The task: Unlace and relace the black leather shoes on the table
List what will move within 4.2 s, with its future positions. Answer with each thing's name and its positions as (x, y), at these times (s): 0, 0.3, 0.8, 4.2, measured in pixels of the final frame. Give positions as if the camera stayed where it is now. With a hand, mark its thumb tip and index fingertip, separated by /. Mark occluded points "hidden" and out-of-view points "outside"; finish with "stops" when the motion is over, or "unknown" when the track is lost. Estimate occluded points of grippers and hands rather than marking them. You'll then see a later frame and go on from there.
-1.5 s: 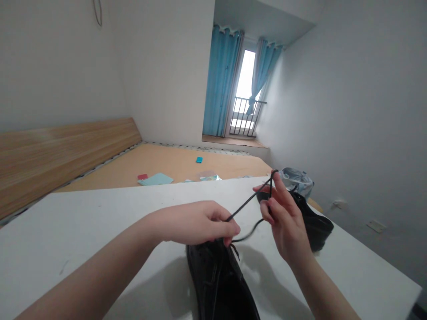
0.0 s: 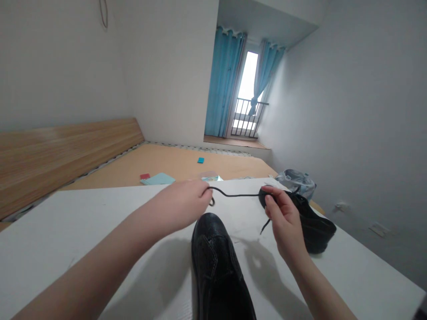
black leather shoe: (220, 274) (220, 274) (230, 284) (174, 296)
black shoelace: (237, 196) (245, 223) (238, 235) (227, 238)
left hand: (211, 192)/(206, 207) (246, 216)/(242, 231) (223, 289)/(228, 238) (198, 253)/(191, 252)
right hand: (263, 195)/(260, 189) (239, 230)/(230, 232) (238, 231)/(239, 235) outside/(209, 305)

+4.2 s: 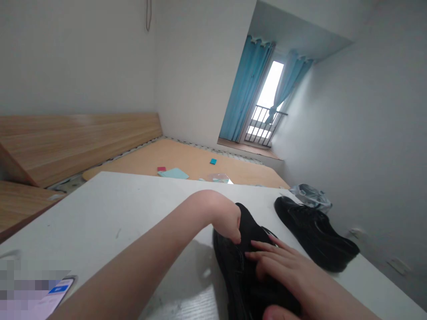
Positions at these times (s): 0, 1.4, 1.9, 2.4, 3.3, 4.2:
black leather shoe: (232, 271) (242, 278) (244, 284) (241, 274) (235, 273) (237, 275)
black shoelace: (269, 232) (269, 232) (269, 232) (274, 223) (282, 206) (257, 221)
black insole: (257, 244) (272, 270) (279, 281) (280, 279) (278, 280) (280, 285)
left hand: (241, 243)/(232, 242) (246, 245)/(239, 245) (256, 250)/(244, 241) (251, 236)/(240, 236) (239, 234)/(237, 236) (241, 241)/(241, 242)
right hand: (259, 318)/(252, 287) (290, 316)/outside (285, 249)/(284, 230) (269, 241)/(270, 249) (282, 194)/(288, 195) (258, 234)/(252, 218)

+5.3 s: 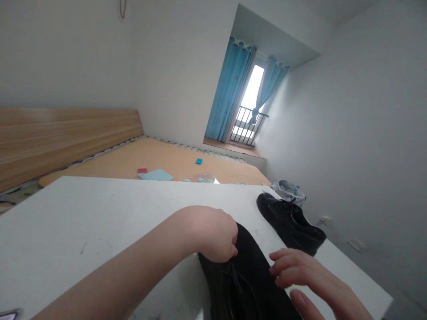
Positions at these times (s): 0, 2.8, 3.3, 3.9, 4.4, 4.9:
black leather shoe: (219, 284) (106, 184) stops
black leather shoe: (291, 224) (290, 237) (238, 275) (234, 277) (235, 265) (235, 265)
black shoelace: (287, 205) (287, 205) (287, 205) (287, 205) (240, 223) (256, 222)
black insole: (258, 274) (128, 163) stops
left hand: (234, 249)/(227, 254) (223, 238)/(224, 231) (238, 258)/(225, 243) (232, 242)/(225, 242) (248, 204)/(244, 211) (246, 216)/(244, 216)
right hand: (281, 284)/(275, 289) (304, 251)/(298, 243) unknown

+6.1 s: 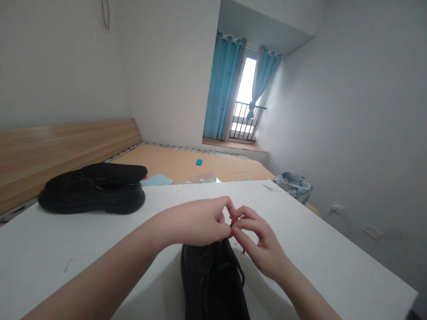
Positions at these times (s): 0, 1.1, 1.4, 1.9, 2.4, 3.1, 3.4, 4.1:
black leather shoe: (212, 280) (212, 280) (212, 280) (212, 280) (214, 273) (216, 273) (217, 271) (217, 280)
black shoelace: (233, 233) (219, 242) (229, 246) (234, 226) (233, 234) (229, 227) (240, 219) (227, 227)
left hand: (226, 230)/(233, 224) (217, 241)/(205, 249) (233, 226)/(219, 245) (241, 201)/(227, 224) (210, 234)/(206, 246) (237, 207)/(221, 225) (244, 195)/(223, 226) (222, 239)/(214, 247)
right hand: (231, 230)/(227, 240) (220, 234)/(216, 242) (223, 236)/(219, 245) (249, 204)/(249, 216) (264, 222)/(260, 240) (224, 230)/(224, 237) (223, 234)/(223, 243) (224, 225)/(223, 228)

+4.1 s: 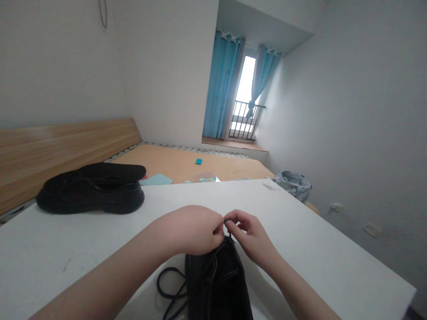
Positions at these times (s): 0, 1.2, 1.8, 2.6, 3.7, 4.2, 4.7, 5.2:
black shoelace: (227, 227) (233, 204) (238, 211) (226, 216) (244, 227) (221, 233) (219, 194) (225, 167)
left hand: (222, 238)/(214, 246) (229, 174)/(239, 188) (238, 189)/(222, 205) (242, 183)/(231, 207) (248, 220)/(240, 228) (224, 224)/(214, 235) (221, 177)/(215, 181) (208, 154)/(213, 145)
right hand: (224, 224)/(223, 227) (230, 214)/(231, 226) (228, 224)/(228, 222) (234, 215)/(239, 225) (257, 201)/(249, 198) (228, 250)/(230, 249) (228, 244)/(228, 241) (245, 209)/(250, 216)

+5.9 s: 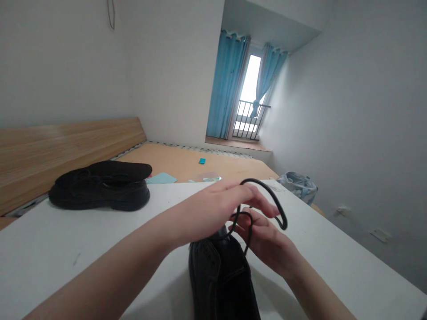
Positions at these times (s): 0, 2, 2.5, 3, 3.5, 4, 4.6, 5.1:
black leather shoe: (222, 277) (200, 277) (200, 279) (216, 282) (204, 280) (203, 278) (205, 290) (208, 292)
black shoelace: (257, 200) (231, 238) (231, 238) (231, 238) (231, 238) (237, 226) (241, 219) (243, 215)
black insole: hidden hidden hidden (334, 189) (243, 272) (240, 272) (261, 279) (242, 264)
left hand: (255, 192)/(268, 218) (225, 245)/(238, 244) (225, 247)/(239, 242) (238, 235)/(227, 246) (213, 239)/(215, 254) (219, 237)/(231, 218) (232, 247)/(222, 248) (225, 265)/(219, 269)

